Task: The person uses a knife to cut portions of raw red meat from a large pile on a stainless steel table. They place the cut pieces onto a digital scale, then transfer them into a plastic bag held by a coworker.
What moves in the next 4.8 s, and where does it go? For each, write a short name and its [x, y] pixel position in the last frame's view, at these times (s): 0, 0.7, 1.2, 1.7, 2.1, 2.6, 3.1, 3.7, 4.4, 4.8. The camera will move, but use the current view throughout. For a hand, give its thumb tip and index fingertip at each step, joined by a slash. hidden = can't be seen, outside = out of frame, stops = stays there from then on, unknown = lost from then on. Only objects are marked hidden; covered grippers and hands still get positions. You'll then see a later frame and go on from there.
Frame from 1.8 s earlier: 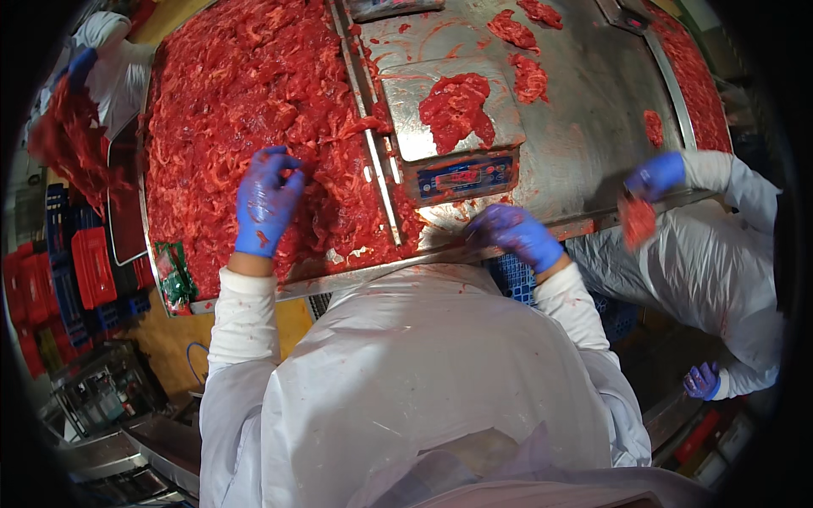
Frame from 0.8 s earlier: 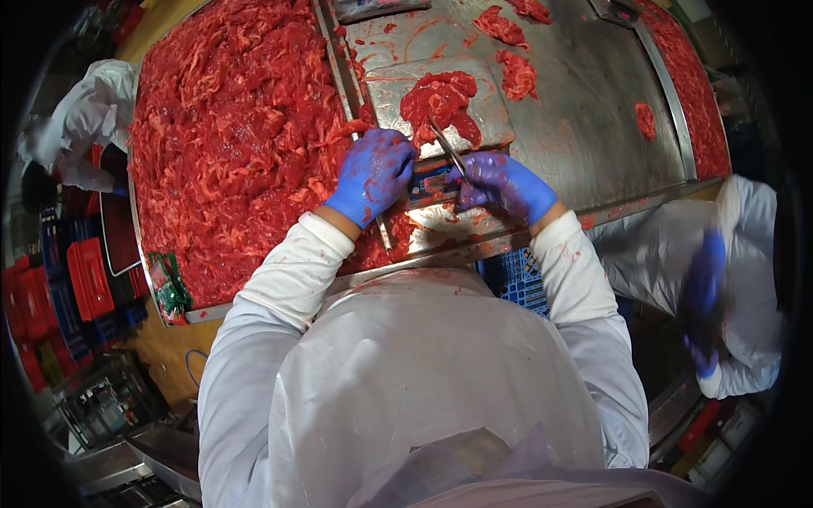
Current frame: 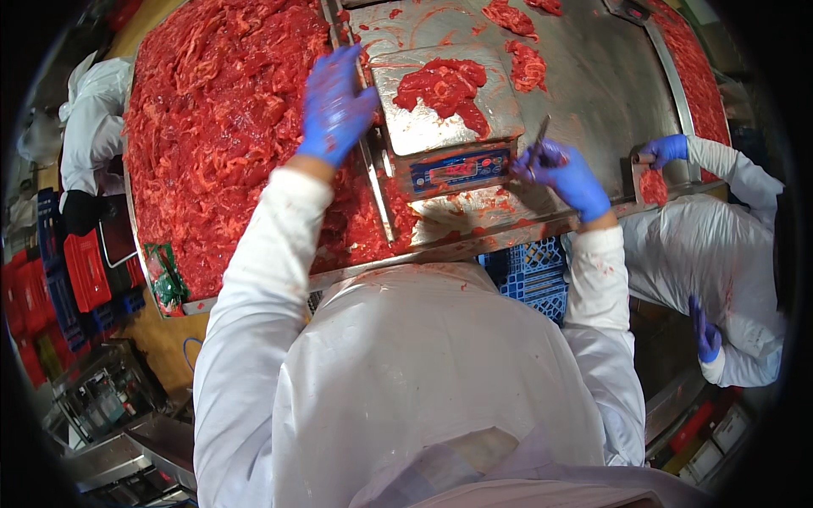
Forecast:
metal scissors: [537, 144] [552, 161] [560, 171] [494, 202] [494, 209] [488, 194] [442, 163] [426, 184] [479, 139] [465, 168]
portion of raw red meat: [443, 91] [485, 130] [560, 136] [560, 136] [560, 136] hidden hidden hidden hidden hidden
portion of raw red meat: hidden hidden hidden [391, 214] [451, 68] [444, 99] [448, 97] [448, 98] [463, 106] [462, 99]
left hand: [367, 91]/[358, 53] [486, 160]/[482, 97] [384, 250]/[368, 225] [374, 231]/[389, 219] [463, 94]/[480, 44] [385, 97]/[374, 77] [411, 145]/[409, 140] [337, 169]/[336, 153] [415, 123]/[413, 107] [422, 139]/[413, 130]
right hand: [520, 166]/[519, 164] [464, 138]/[489, 105] [531, 186]/[558, 157] [468, 230]/[494, 180] [473, 229]/[499, 182] [485, 207]/[494, 182] [457, 184]/[441, 182] [438, 217]/[430, 203] [468, 171]/[464, 155] [476, 182]/[459, 189]

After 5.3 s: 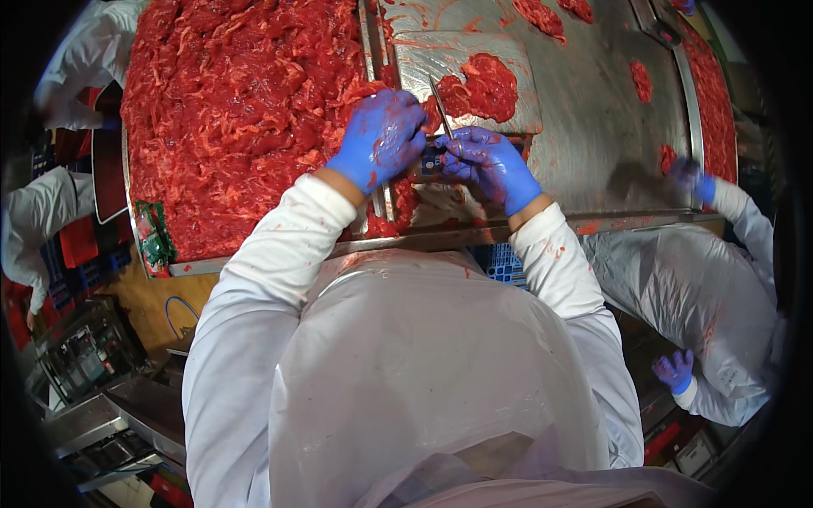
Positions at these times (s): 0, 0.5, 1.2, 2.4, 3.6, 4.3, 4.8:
metal scissors: [445, 121] [555, 162] [388, 133] [487, 185] [416, 139] [519, 121] [475, 159]
portion of raw red meat: [479, 90] [585, 140] stops
portion of raw red meat: hidden hidden hidden [483, 81] [465, 86] [471, 86] [480, 88]
left hand: [418, 135]/[414, 122] [326, 103]/[315, 75] [381, 70]/[377, 36] [464, 92]/[473, 53] [398, 184]/[402, 178] [407, 80]/[410, 36] [430, 122]/[428, 113]
right hand: [454, 145]/[444, 142] [528, 188]/[527, 179] [394, 163]/[393, 120] [480, 210]/[492, 188] [428, 159]/[423, 162] [503, 144]/[505, 134] [481, 174]/[465, 178]

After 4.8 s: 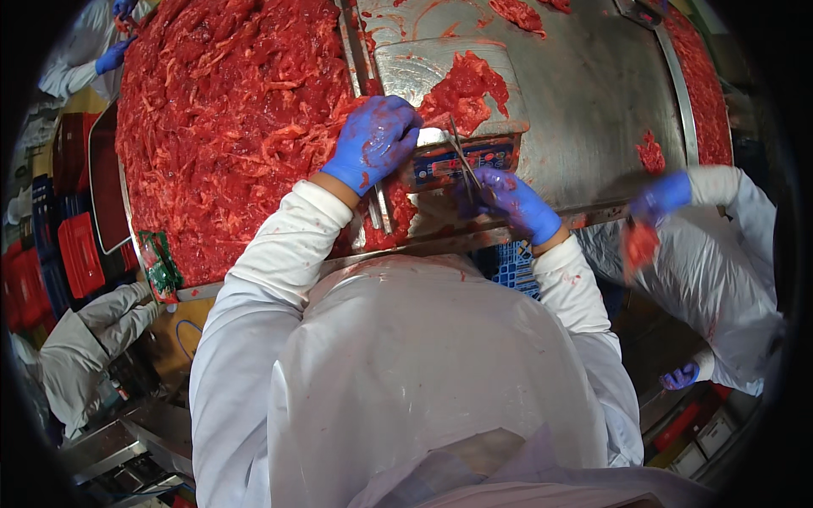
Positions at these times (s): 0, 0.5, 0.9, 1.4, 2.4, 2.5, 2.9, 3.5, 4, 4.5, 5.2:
metal scissors: [464, 165] [415, 185] [542, 136] [376, 148] [515, 175] [514, 174] [513, 174] [429, 153] [486, 147] [455, 116] [452, 140]
portion of raw red meat: [462, 94] [559, 84] [559, 84] [559, 84] [559, 84] [559, 84] [559, 84] [559, 84] [559, 84] [559, 84] hidden
left hand: [416, 133]/[414, 124] [348, 150]/[346, 137] [367, 110]/[353, 68] [363, 159]/[361, 132] [353, 133]/[341, 117] [356, 159]/[352, 149] [429, 90]/[440, 73] [389, 150]/[382, 136] [281, 166]/[274, 143] [423, 103]/[419, 93] [409, 146]/[405, 134]
right hand: [470, 180]/[456, 186] [438, 207]/[430, 201] [517, 170]/[515, 158] [401, 173]/[391, 130] [496, 193]/[515, 174] [496, 194]/[514, 175] [495, 195]/[514, 175] [444, 163]/[427, 172] [497, 168]/[483, 162] [469, 138]/[458, 136] [468, 162]/[458, 165]

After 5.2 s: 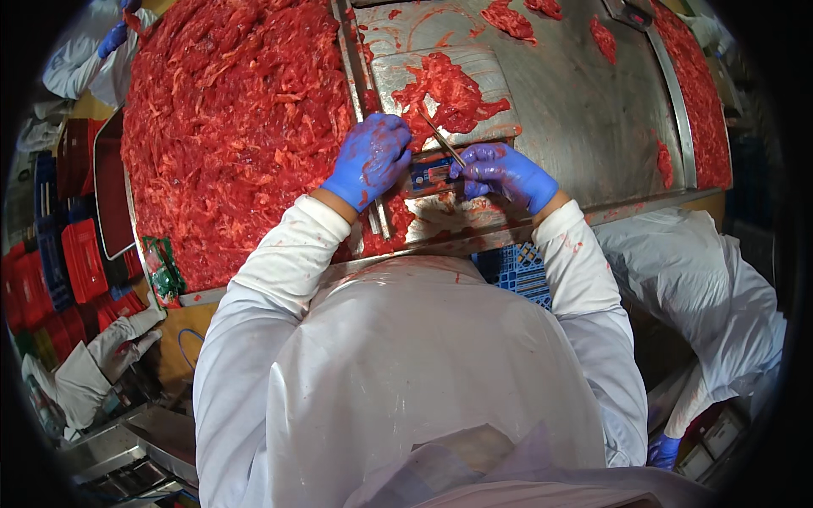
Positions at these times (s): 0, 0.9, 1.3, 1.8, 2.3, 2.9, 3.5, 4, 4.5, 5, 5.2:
metal scissors: [448, 146] [430, 228] [487, 106] [409, 212] [400, 181] [522, 127] [490, 205] [492, 199] [422, 165] [471, 137] [460, 160]
portion of raw red meat: [447, 95] [451, 97] [453, 91] [568, 111] stops
portion of raw red meat: hidden hidden hidden hidden hidden hidden [365, 194] [452, 103] [452, 103] [463, 99] [459, 99]
left hand: [407, 152]/[404, 141] [313, 173]/[309, 153] [419, 108]/[420, 66] [356, 196]/[353, 183] [359, 189]/[356, 169] [321, 170]/[295, 148] [360, 181]/[358, 171] [415, 98]/[411, 61] [356, 171]/[351, 165] [423, 112]/[419, 96] [426, 125]/[419, 118]
right hand: [464, 167]/[454, 170] [457, 246]/[446, 235] [480, 137]/[481, 131] [432, 236]/[427, 227] [402, 203]/[393, 173] [510, 132]/[520, 123] [476, 220]/[492, 195] [482, 219]/[497, 196] [433, 189]/[435, 179] [471, 164]/[461, 160] [466, 179]/[454, 180]

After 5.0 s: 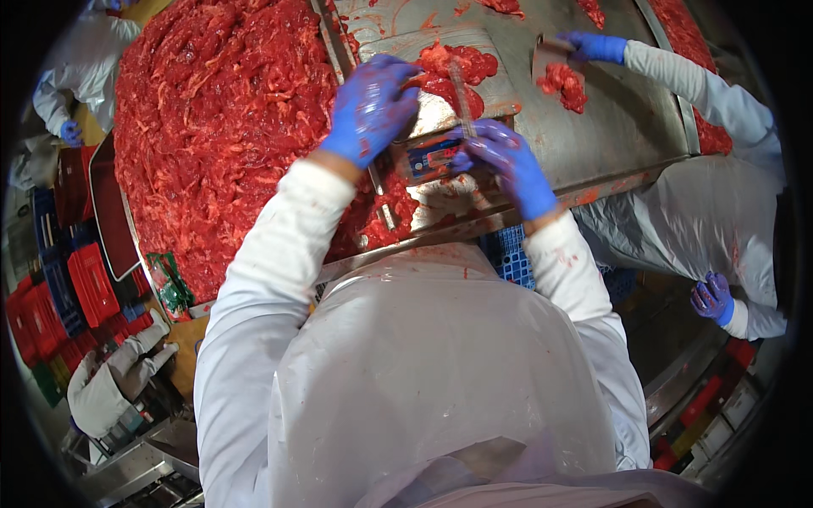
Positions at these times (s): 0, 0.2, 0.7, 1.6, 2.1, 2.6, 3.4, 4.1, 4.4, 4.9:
metal scissors: [465, 114] [457, 140] [434, 109] [532, 70] [506, 164] [501, 170] [498, 171] [497, 169] [489, 178] [546, 164]
portion of raw red meat: [452, 76] [448, 77] [448, 72] [559, 74] [566, 85] stops
portion of raw red meat: hidden hidden hidden [332, 190] [476, 66] [454, 80] stops
left hand: [412, 95]/[406, 79] [418, 108]/[409, 102] [410, 118]/[403, 114] [331, 190]/[332, 183] [434, 89]/[434, 60] [364, 254]/[377, 239] [392, 191]/[395, 182] [391, 186]/[394, 176] [380, 174]/[385, 166] [299, 110]/[294, 92]
right hand: [468, 143]/[458, 139] [465, 159]/[453, 162] [443, 126]/[431, 129] [507, 70]/[526, 55] [490, 187]/[509, 158] [488, 192]/[506, 160] [485, 189]/[503, 160] [485, 189]/[503, 161] [482, 198]/[494, 167] [521, 175]/[523, 165]

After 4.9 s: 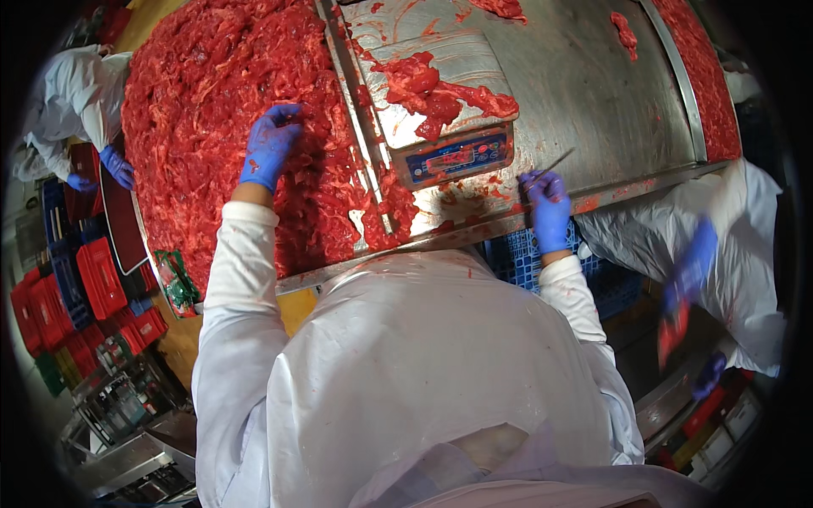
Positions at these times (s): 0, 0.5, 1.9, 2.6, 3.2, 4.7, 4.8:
metal scissors: [546, 171] [521, 95] [531, 143] [498, 178] [492, 182] [438, 149] [441, 158]
portion of raw red meat: [434, 95] [441, 97] [548, 99] [548, 99] [548, 99] hidden hidden
portion of raw red meat: hidden hidden hidden hidden [360, 178] [423, 90] [420, 95]
left hand: [305, 117]/[300, 99] [382, 108]/[363, 55] [296, 139]/[267, 126] [357, 214]/[358, 199] [348, 193]/[353, 180] [400, 143]/[394, 131] [394, 148]/[387, 136]
right hand: [521, 182]/[523, 172] [495, 96]/[510, 84] [515, 150]/[531, 130] [488, 194]/[501, 177] [483, 200]/[498, 176] [448, 167]/[438, 166] [453, 170]/[441, 171]

